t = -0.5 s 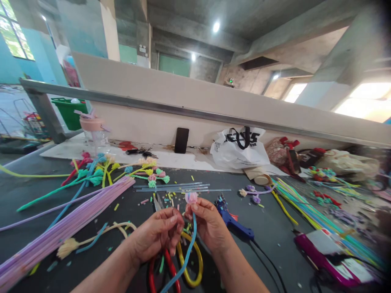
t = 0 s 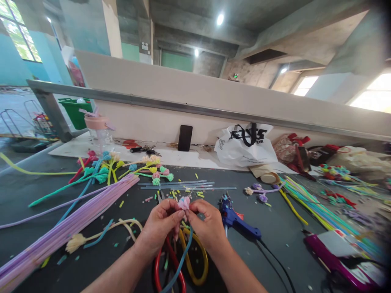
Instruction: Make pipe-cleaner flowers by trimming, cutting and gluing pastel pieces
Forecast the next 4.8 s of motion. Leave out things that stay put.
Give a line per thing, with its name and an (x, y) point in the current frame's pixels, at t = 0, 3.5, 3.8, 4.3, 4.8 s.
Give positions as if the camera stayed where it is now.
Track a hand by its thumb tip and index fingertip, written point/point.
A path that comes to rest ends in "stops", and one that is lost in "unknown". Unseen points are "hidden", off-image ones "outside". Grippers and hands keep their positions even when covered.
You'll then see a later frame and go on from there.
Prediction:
pink pipe-cleaner flower with blue stem: (185, 204) (96, 229) stops
single lilac pipe cleaner: (55, 208) (23, 211) (129, 186) (191, 162) (168, 167)
left hand: (184, 210)/(180, 211) (106, 168)/(109, 173) (146, 195)/(155, 195) (148, 229)/(165, 219) (161, 225)/(166, 215)
right hand: (187, 210)/(189, 219) (173, 228)/(168, 235) (177, 221)/(172, 208) (190, 205)/(188, 215) (175, 226)/(174, 239)

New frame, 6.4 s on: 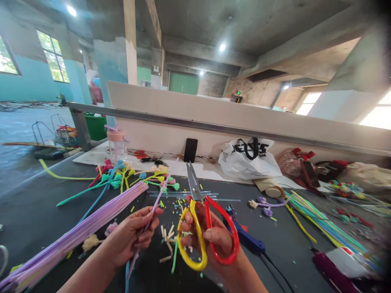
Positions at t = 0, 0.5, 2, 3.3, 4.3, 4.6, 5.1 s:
red and yellow handled scissors: (200, 208) (228, 209) (205, 209) (208, 212) (189, 228) (189, 236) (186, 241)
single lilac pipe cleaner: (148, 224) (178, 237) (183, 241) (165, 253) (138, 228) (140, 231) (142, 236)
left hand: (155, 214)/(160, 214) (172, 252)/(178, 259) outside (186, 234)/(182, 232) (159, 199)/(153, 206) (160, 201)/(156, 205) (167, 206)/(162, 212)
right hand: (207, 234)/(195, 210) (213, 204)/(222, 193) (190, 209)/(195, 213) (191, 214)/(199, 202) (184, 234)/(179, 222) (181, 244)/(182, 225) (186, 253)/(184, 226)

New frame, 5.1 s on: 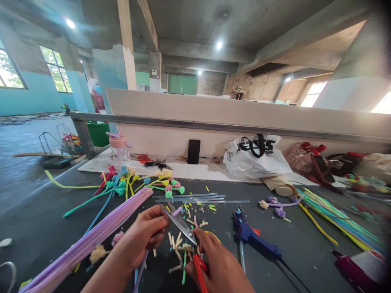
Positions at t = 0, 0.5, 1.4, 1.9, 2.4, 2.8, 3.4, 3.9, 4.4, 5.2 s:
red and yellow handled scissors: (195, 251) (195, 255) (208, 276) outside (225, 286) (225, 286) outside outside outside outside
single lilac pipe cleaner: (148, 248) (152, 252) (157, 275) outside outside outside (158, 289) (159, 292) (160, 291) (162, 291)
left hand: (172, 215)/(167, 220) (174, 221)/(172, 224) (187, 240)/(181, 242) (197, 257)/(188, 258) (198, 256)/(189, 257) (197, 258)/(186, 261) (192, 248)/(185, 250) (193, 249)/(187, 254) stops
right hand: (196, 264)/(191, 234) (194, 269)/(191, 236) (199, 290)/(200, 271) outside (215, 292)/outside outside outside outside outside outside

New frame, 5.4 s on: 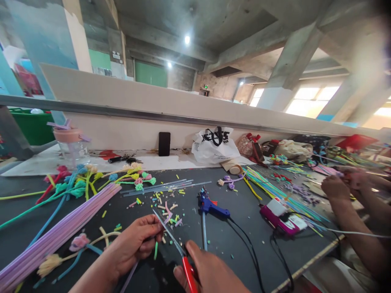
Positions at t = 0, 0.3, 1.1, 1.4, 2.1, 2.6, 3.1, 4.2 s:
red and yellow handled scissors: (184, 257) (184, 260) (186, 258) (186, 253) (190, 245) (191, 251) (187, 257) (186, 260)
single lilac pipe cleaner: (134, 268) (135, 269) (136, 271) (134, 271) (129, 271) stops
right hand: (181, 271)/(186, 262) (180, 274)/(184, 262) (182, 267)/(188, 273) (182, 262)/(192, 273) (184, 249)/(195, 265) (186, 257)/(195, 275) (182, 265)/(189, 275) (180, 272)/(186, 273)

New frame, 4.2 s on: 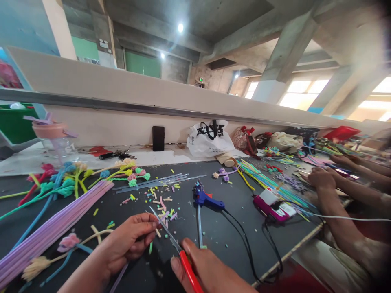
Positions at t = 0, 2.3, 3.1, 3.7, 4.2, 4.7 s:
red and yellow handled scissors: (181, 252) (179, 240) (185, 245) (184, 247) stops
single lilac pipe cleaner: (124, 269) (113, 270) (122, 267) stops
left hand: (160, 222)/(158, 228) (157, 216)/(153, 223) (157, 218)/(151, 224) (159, 218)/(157, 225) stops
right hand: (175, 264)/(182, 264) (175, 246)/(184, 261) (176, 252)/(187, 263) (177, 254)/(184, 260) stops

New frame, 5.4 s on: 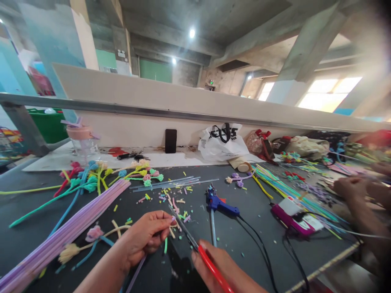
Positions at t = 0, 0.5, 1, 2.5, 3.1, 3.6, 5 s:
red and yellow handled scissors: (198, 247) (198, 253) (202, 251) (197, 253) (196, 251) (199, 249) (194, 256)
right hand: (189, 252)/(203, 264) (192, 261)/(200, 270) (195, 256)/(204, 268) (192, 262)/(198, 270) (191, 260)/(200, 268) (195, 260)/(201, 271) (191, 264)/(195, 267)

